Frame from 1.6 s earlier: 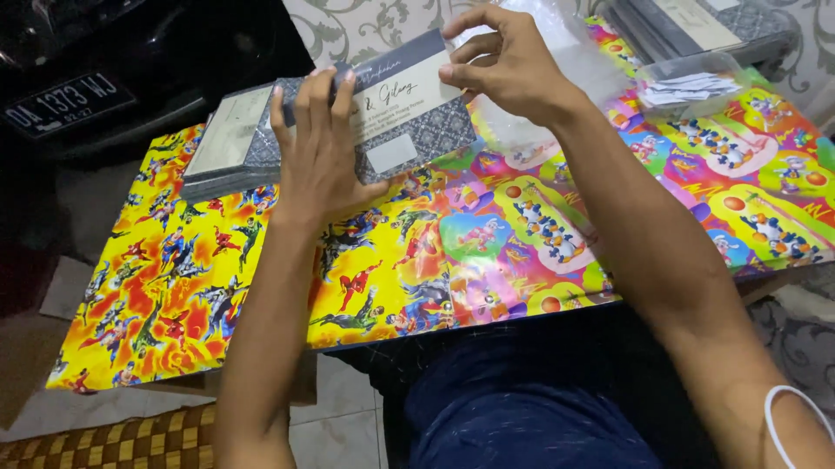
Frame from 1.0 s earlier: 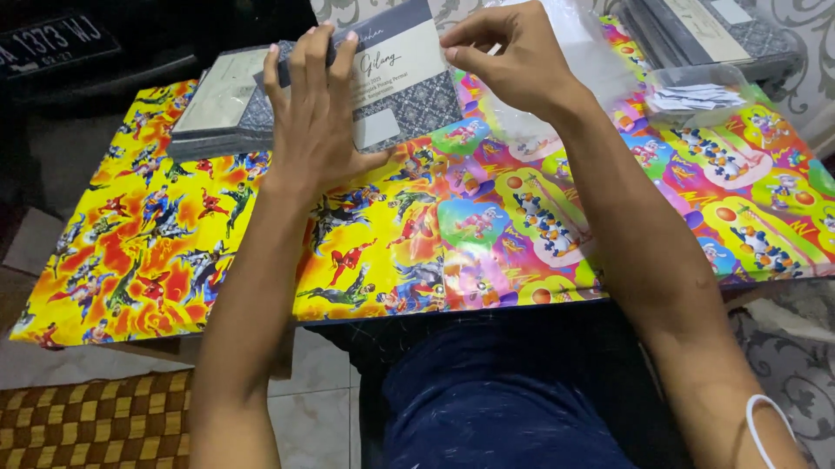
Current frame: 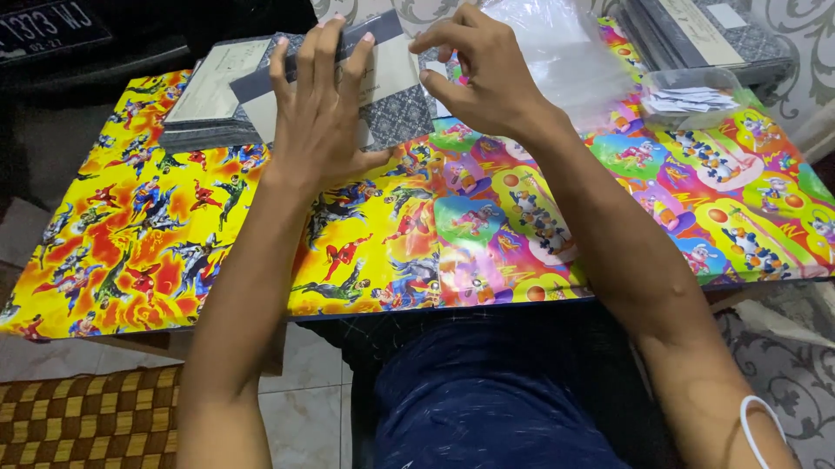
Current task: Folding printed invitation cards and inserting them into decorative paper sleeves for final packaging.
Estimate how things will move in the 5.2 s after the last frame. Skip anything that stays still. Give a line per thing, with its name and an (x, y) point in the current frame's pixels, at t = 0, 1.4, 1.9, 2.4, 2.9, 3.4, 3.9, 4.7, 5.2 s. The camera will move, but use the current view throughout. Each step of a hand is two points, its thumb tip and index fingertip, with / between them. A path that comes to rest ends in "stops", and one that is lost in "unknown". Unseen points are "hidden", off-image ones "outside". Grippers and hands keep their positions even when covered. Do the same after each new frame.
folded invitation card in clear plastic sleeve: (352, 91) (339, 98) (365, 101) (397, 176) (406, 167) (423, 189) (428, 197) stops
left hand: (396, 145)/(369, 38) (400, 147)/(368, 38) (421, 151)/(362, 36) (375, 103)/(348, 69) (365, 92)/(357, 74) (371, 123)/(368, 118) (372, 138)/(371, 124) (382, 145)/(379, 124) (383, 148)/(380, 128)
right hand: (423, 68)/(415, 51) (412, 101)/(411, 79) (421, 85)/(427, 54) (443, 76)/(442, 48) (439, 86)/(435, 69) (438, 117)/(433, 117) (444, 120)/(435, 121) (449, 130)/(434, 116) (451, 126)/(436, 126)

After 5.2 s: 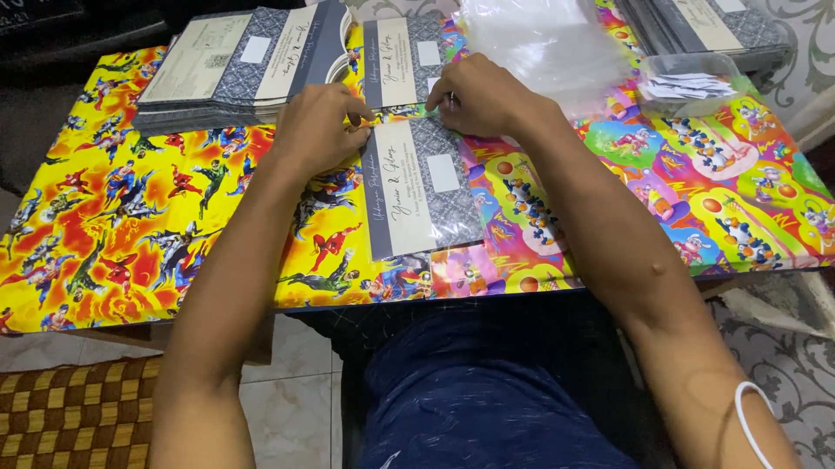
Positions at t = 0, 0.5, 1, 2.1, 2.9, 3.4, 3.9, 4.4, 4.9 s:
left hand: (373, 132)/(370, 111) (372, 131)/(374, 120) (365, 148)/(369, 133) (342, 165)/(367, 145) (347, 117)/(347, 116) (358, 141)/(348, 131) stops
right hand: (444, 109)/(429, 109) (443, 115)/(432, 115) (443, 118)/(431, 120) (465, 130)/(436, 128) (362, 125)/(375, 119) (355, 134)/(376, 126) (353, 133)/(374, 112) (364, 135)/(397, 109) (388, 135)/(419, 103)

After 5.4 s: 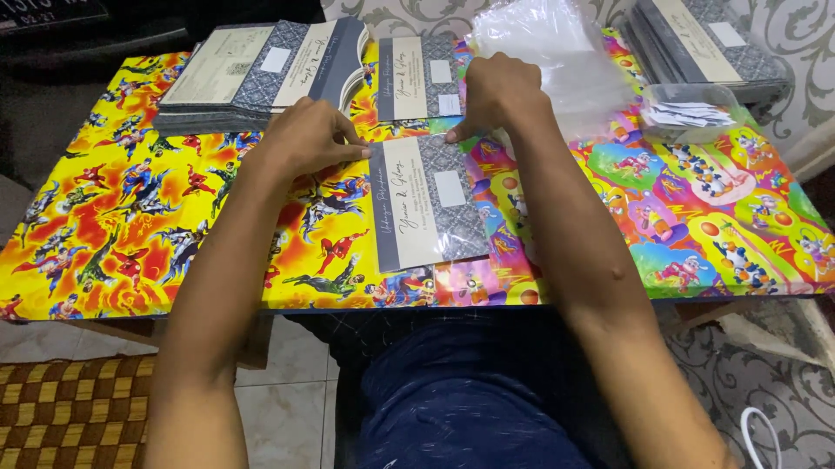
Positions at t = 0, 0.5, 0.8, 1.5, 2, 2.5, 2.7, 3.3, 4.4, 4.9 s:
right hand: (446, 141)/(481, 107) (459, 128)/(489, 93) (375, 135)/(425, 115) (368, 141)/(398, 131) (376, 143)/(422, 131) (393, 143)/(437, 124) (407, 144)/(448, 123) (445, 141)/(486, 111) (367, 142)/(397, 133) (381, 145)/(408, 132)

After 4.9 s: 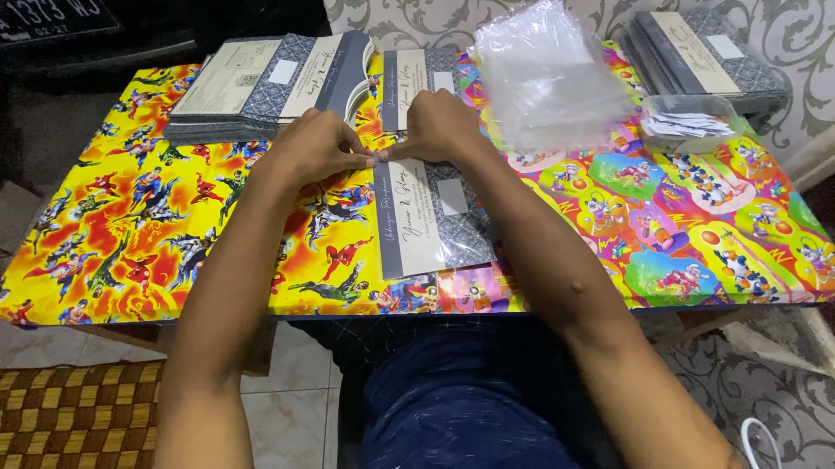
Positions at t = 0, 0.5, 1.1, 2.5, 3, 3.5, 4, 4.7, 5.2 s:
folded invitation card in clear plastic sleeve: (432, 211) (431, 211) (431, 210) (439, 215) (388, 122) (402, 80) (428, 86) stops
left hand: (366, 167)/(364, 159) (376, 165)/(366, 153) (376, 165)/(366, 154) (387, 163)/(376, 143) (321, 66)/(301, 59) (330, 72)/(310, 46) (334, 81)/(314, 53) (328, 89)/(313, 64) (338, 126)/(326, 84)
right hand: (385, 155)/(412, 142) (400, 157)/(439, 136) (444, 152)/(484, 123) (455, 138)/(473, 120) (456, 180)/(429, 83) (440, 150)/(442, 50) (450, 130)/(454, 93) (445, 126)/(447, 98) (441, 136)/(449, 85)

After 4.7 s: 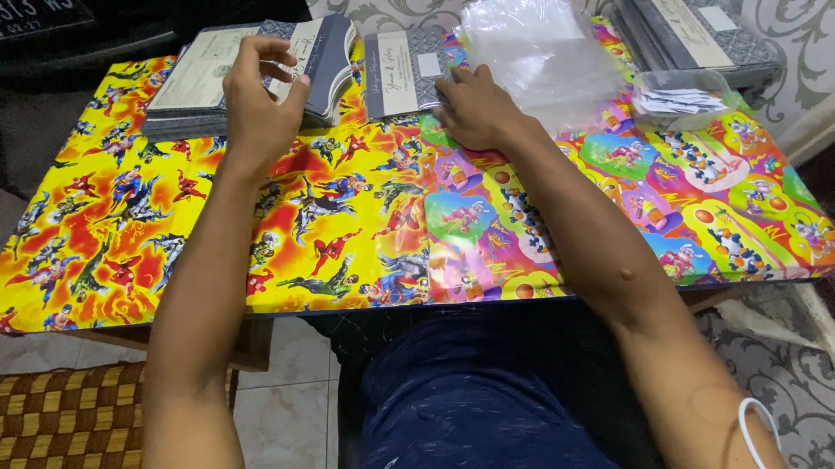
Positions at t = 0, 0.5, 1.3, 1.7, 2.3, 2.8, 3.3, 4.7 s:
unfolded blue and cream invitation card: (241, 65) (241, 65) (241, 65) (252, 67) (265, 72) (211, 57) (131, 67) (476, 50)
left hand: (307, 77)/(289, 50) (320, 115)/(305, 72) (291, 94)/(244, 72) (285, 101)/(234, 72) (232, 121)/(215, 84) (134, 64)/(145, 41) (52, 62)/(73, 60) (374, 105)/(369, 105)
right hand: (432, 111)/(433, 81) (428, 122)/(435, 68) (427, 121)/(434, 77) (427, 120)/(434, 79) (426, 120)/(434, 79) (426, 120)/(433, 81) (426, 120)/(434, 81) (439, 51)/(449, 8)

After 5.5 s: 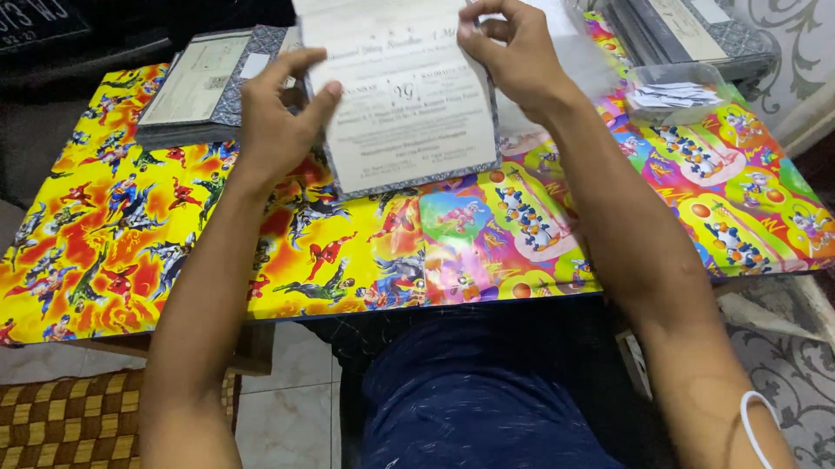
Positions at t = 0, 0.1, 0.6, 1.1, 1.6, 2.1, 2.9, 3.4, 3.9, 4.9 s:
unfolded blue and cream invitation card: (402, 89) (409, 110) (423, 147) (421, 149) (419, 148) (418, 145) (419, 149) (419, 150) (416, 150) (416, 144)
left hand: (333, 87)/(322, 53) (346, 109)/(337, 71) (339, 126)/(334, 108) (346, 131)/(340, 109) (367, 162)/(381, 139) (343, 177)/(382, 152) (348, 187)/(383, 157) (344, 203)/(382, 155) (340, 203)/(380, 152) (337, 201)/(378, 152)
right hand: (462, 30)/(464, 26) (463, 58)/(468, 58) (466, 115)/(479, 108) (437, 166)/(442, 123) (495, 135)/(460, 119) (506, 155)/(466, 148) (501, 153)/(469, 150) (506, 159)/(473, 146) (501, 162)/(472, 149) (499, 145)/(481, 147)

